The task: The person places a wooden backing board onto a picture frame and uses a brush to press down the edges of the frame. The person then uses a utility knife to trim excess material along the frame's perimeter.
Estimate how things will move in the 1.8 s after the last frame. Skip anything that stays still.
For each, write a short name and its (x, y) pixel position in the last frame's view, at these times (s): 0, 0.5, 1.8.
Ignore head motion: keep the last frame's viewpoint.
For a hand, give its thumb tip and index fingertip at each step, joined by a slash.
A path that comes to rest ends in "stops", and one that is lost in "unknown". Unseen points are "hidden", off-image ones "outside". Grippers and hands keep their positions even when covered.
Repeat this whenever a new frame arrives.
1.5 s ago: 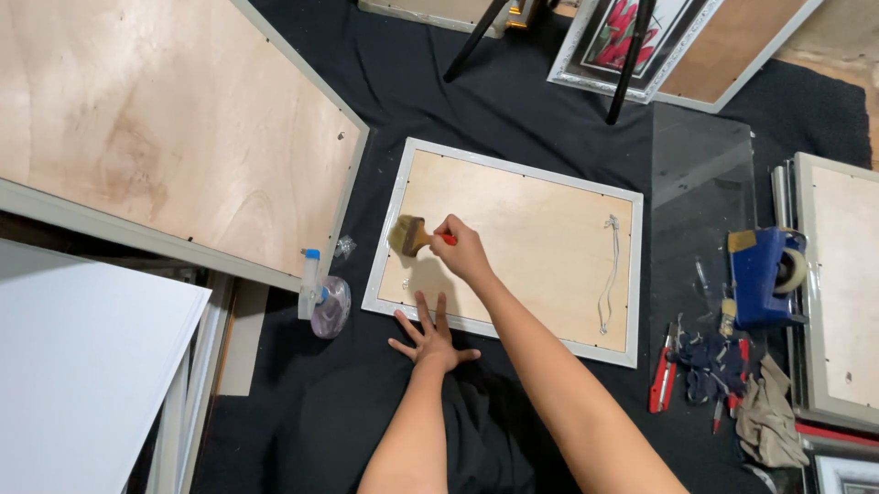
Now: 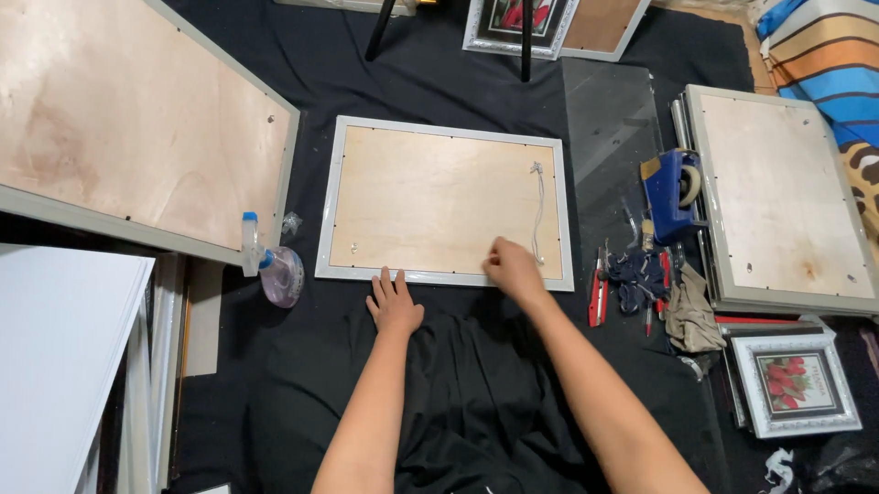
wooden paintbrush with red handle: hidden (553, 248) (600, 201)
left hand: (415, 307)/(401, 275) (410, 283)/(385, 254) (389, 266)/(360, 250)
right hand: (488, 264)/(494, 258) (575, 234)/(576, 236) (591, 228)/(589, 219)

